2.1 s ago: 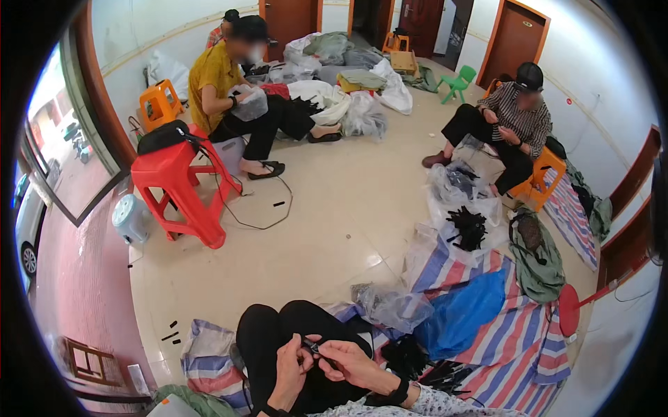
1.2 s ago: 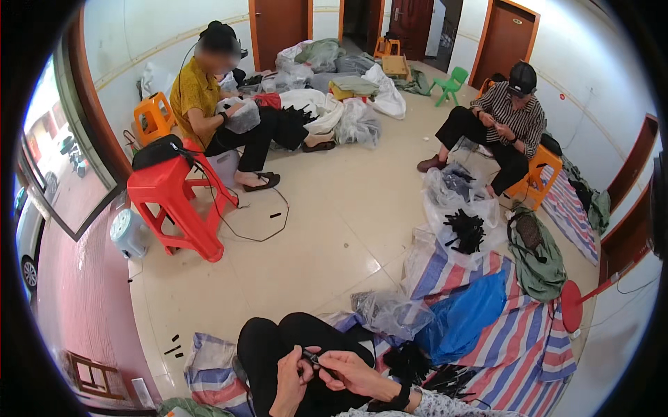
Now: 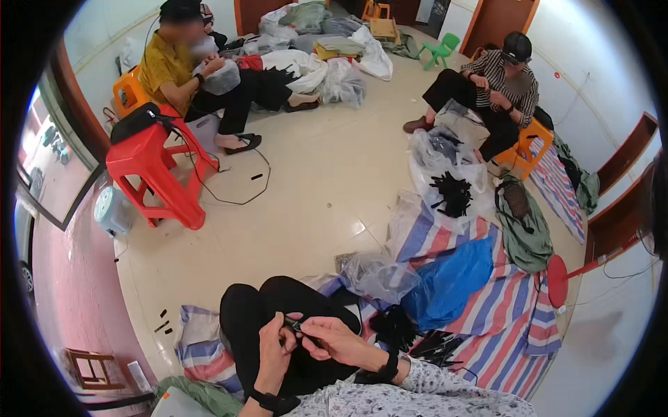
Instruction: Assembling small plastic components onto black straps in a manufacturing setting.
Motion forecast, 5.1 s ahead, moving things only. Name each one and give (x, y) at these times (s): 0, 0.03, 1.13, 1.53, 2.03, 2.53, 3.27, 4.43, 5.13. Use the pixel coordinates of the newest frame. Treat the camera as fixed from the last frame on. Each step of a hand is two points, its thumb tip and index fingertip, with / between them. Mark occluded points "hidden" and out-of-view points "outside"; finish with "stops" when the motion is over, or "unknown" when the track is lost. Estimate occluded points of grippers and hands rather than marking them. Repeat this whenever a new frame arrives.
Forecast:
black strap with metal slider: (295, 326) (293, 327) (297, 331) (294, 319) (296, 328) (302, 331) (299, 325) (304, 325) (311, 330)
handful of small metal sliders: hidden hidden hidden hidden hidden hidden hidden (289, 334) (304, 342)
left hand: (276, 314)/(299, 319) (274, 315)/(298, 320) (278, 321)/(299, 325) (276, 309)/(298, 315) (278, 315)/(300, 320) (280, 321)/(301, 323) (280, 316)/(297, 315) (271, 316)/(292, 302) (292, 317)/(306, 317)

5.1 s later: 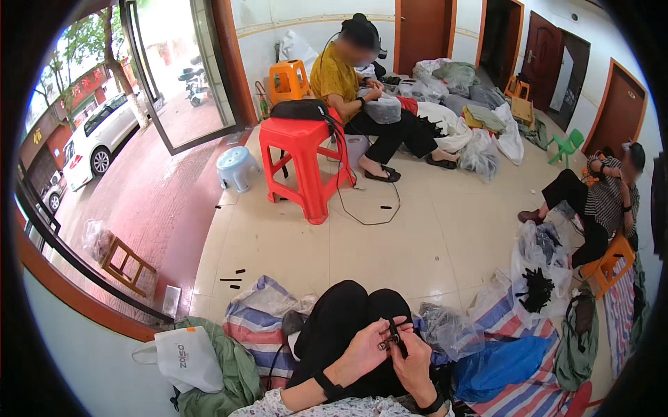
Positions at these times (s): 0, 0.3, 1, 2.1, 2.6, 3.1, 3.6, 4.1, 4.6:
black strap with metal slider: (396, 337) (396, 337) (400, 338) (426, 323) (410, 344) (447, 394) (433, 401) outside hidden
left hand: (387, 319)/(398, 324) (387, 321)/(407, 321) (390, 325)/(409, 325) (389, 330)/(402, 316) (405, 335)/(407, 341) (400, 326)/(404, 333) (396, 326)/(401, 333) (385, 317)/(389, 321) (369, 311)/(374, 313)
right hand: (394, 342)/(398, 334) (395, 344)/(399, 335) (397, 346)/(401, 343) (439, 322)/(418, 321) (415, 352)/(411, 361) (447, 392)/(442, 392) (435, 398)/(438, 395) outside (445, 415)/outside

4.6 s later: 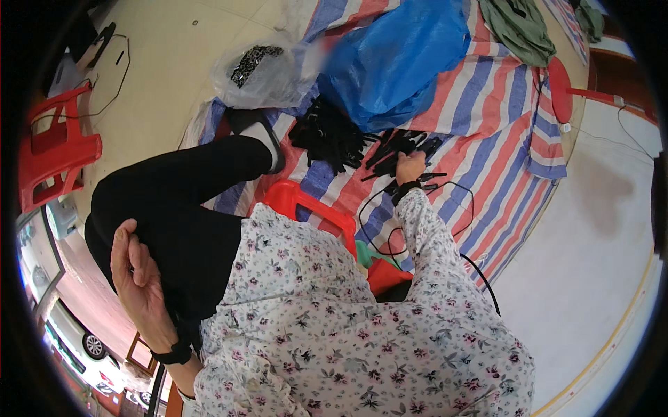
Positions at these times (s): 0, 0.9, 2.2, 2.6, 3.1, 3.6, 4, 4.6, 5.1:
black strap: hidden hidden (356, 136) (326, 148) (296, 155) (274, 155) (274, 165) (160, 187) (155, 211)
handful of small metal sliders: hidden hidden (188, 215) (192, 212) (208, 229) (201, 211) hidden hidden hidden
left hand: (117, 237)/(129, 220) (179, 209)/(193, 198) (174, 191)/(190, 180) (179, 190)/(193, 180) (212, 231)/(215, 202) (200, 211)/(210, 187) (206, 215)/(218, 193) (122, 221)/(138, 197) (134, 202)/(145, 203)
right hand: (406, 151)/(410, 156) (240, 97)/(235, 85) (360, 113)/(352, 126) (326, 131)/(321, 127) (296, 158)/(290, 150) (275, 161)/(269, 149) (273, 166)/(272, 155) (165, 186)/(159, 177) (160, 212)/(157, 207)

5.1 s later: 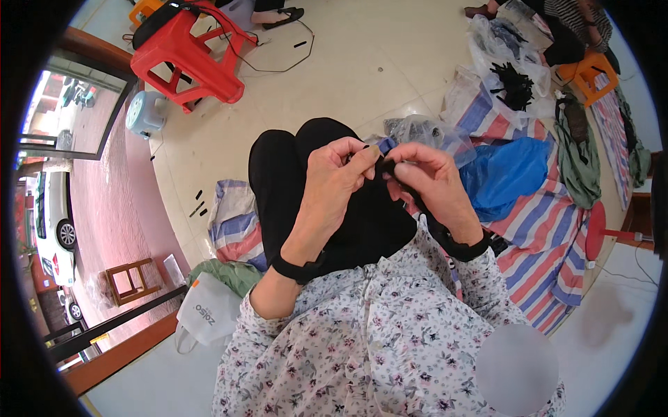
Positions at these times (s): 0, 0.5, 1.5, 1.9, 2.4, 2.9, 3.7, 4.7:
black strap: (386, 167) (384, 154) (374, 183) (389, 171) (381, 166) (388, 158) (371, 165) (385, 156)
handful of small metal sliders: hidden hidden hidden hidden (341, 170) (345, 161) hidden (334, 143)
left hand: (373, 149)/(375, 157) (365, 133)/(371, 147) (377, 170)/(372, 183) (347, 164)/(360, 160) (336, 164)/(351, 154) (337, 153)/(353, 147) (336, 168)/(351, 168) (324, 140)/(337, 129)
right hand: (395, 170)/(389, 166) (392, 157)/(391, 155) (382, 182)/(376, 176) (393, 177)/(395, 173) (385, 168)/(387, 167) (390, 156)/(393, 154) (376, 164)/(374, 163) (392, 147)/(381, 147)

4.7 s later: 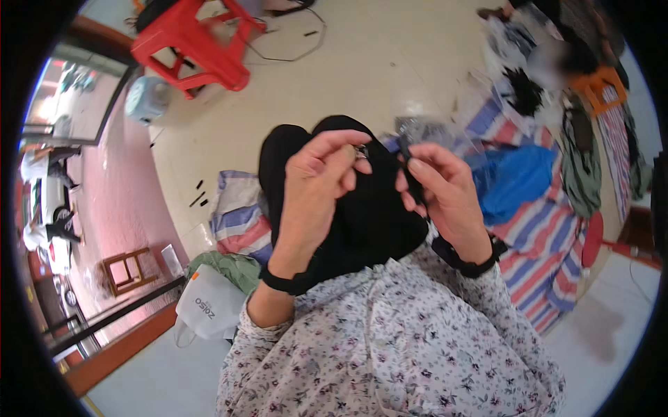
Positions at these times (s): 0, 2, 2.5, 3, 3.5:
black strap: (410, 169) (382, 230) (392, 239) (392, 245) hidden
left hand: (352, 149)/(364, 137) (369, 226)/(363, 234) (375, 243)/(369, 255) (383, 251)/(375, 253) (376, 257)/(372, 258)
right hand: (418, 161)/(407, 159) (382, 236)/(374, 221) (393, 252)/(385, 240) (394, 256)/(387, 244) (389, 264)/(383, 250)

